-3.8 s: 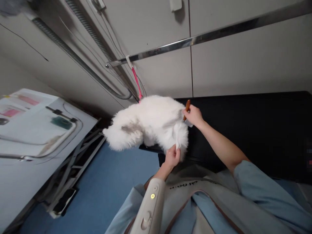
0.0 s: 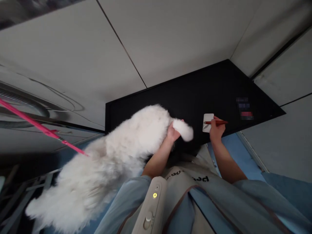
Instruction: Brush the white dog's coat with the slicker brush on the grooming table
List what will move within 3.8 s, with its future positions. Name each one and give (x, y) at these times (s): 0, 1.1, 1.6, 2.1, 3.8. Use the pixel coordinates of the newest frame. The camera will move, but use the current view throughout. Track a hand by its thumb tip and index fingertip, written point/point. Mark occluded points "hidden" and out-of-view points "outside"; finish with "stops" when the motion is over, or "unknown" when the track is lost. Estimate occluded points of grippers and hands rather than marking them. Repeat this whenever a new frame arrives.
slicker brush with orange handle: (212, 123) (204, 126) (192, 127) (189, 118) (155, 127)
fluffy white dog: (115, 159) (113, 160) (107, 166) (118, 161) hidden
left hand: (174, 121)/(180, 120) (179, 126)/(185, 125) (183, 138)/(183, 138) (186, 146)/(187, 145) unknown
right hand: (205, 122)/(206, 122) (201, 125)/(202, 125) (187, 125)/(187, 125) (180, 119)/(182, 120) (149, 130)/(153, 129)

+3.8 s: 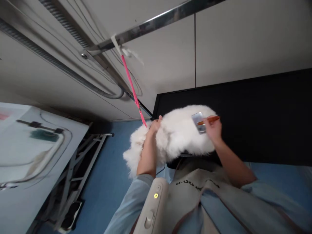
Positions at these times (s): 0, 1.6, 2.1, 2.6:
slicker brush with orange handle: (203, 122) (201, 122) (170, 139) (185, 119)
fluffy white dog: hidden hidden (147, 147) (164, 135)
right hand: (197, 122)/(200, 124) (196, 120)/(198, 122) (181, 128)/(182, 130) (180, 118)/(182, 120)

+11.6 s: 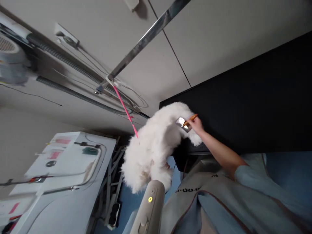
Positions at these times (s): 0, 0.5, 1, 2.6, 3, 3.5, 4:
slicker brush with orange handle: (186, 123) (201, 116) (192, 127) (212, 109) (200, 119) (183, 121) (189, 114)
fluffy white dog: hidden hidden (158, 140) (164, 133) (164, 131) (163, 131) (160, 130)
right hand: (187, 119)/(190, 120) (198, 117)/(200, 117) (194, 122)/(197, 123) (209, 105)/(212, 106) (195, 123)/(196, 122) (185, 117)/(187, 117) (183, 120)/(185, 119)

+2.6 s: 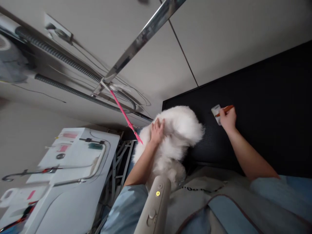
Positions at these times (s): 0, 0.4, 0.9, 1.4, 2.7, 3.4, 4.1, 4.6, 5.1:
slicker brush with orange handle: (220, 113) (206, 124) (187, 125) (194, 119) (185, 115) (174, 129) (175, 127) (182, 119) (182, 118)
fluffy white dog: (167, 138) (166, 135) (166, 134) (162, 134) (166, 130) stops
left hand: (171, 133)/(166, 122) (174, 136)/(177, 136) (167, 139)/(168, 133) (164, 139)/(169, 133) (166, 136)/(163, 133) (167, 133)/(164, 124) (168, 129)/(165, 126) (167, 130)/(164, 122) (167, 130)/(164, 126)
right hand: (218, 109)/(221, 110) (200, 128)/(201, 127) (190, 122)/(192, 121) (187, 124)/(189, 123) (183, 118)/(185, 117) (179, 126)/(181, 125) (179, 125)/(182, 123) (178, 123)/(181, 121) (181, 120)/(183, 119)

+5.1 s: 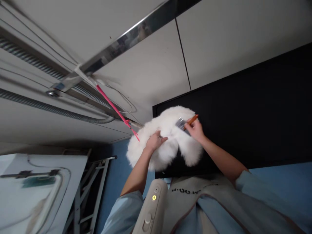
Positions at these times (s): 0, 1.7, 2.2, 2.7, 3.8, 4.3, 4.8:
slicker brush with orange handle: (186, 123) (199, 114) (177, 130) (196, 123) (190, 120) (185, 127) (181, 137)
fluffy white dog: (163, 136) (164, 136) (163, 136) hidden hidden hidden (150, 155)
right hand: (185, 124)/(187, 123) (189, 121)/(192, 120) (183, 129)/(185, 128) (190, 127)/(192, 126) (190, 118)/(192, 117) (183, 129)/(184, 128) (183, 134)/(184, 133)

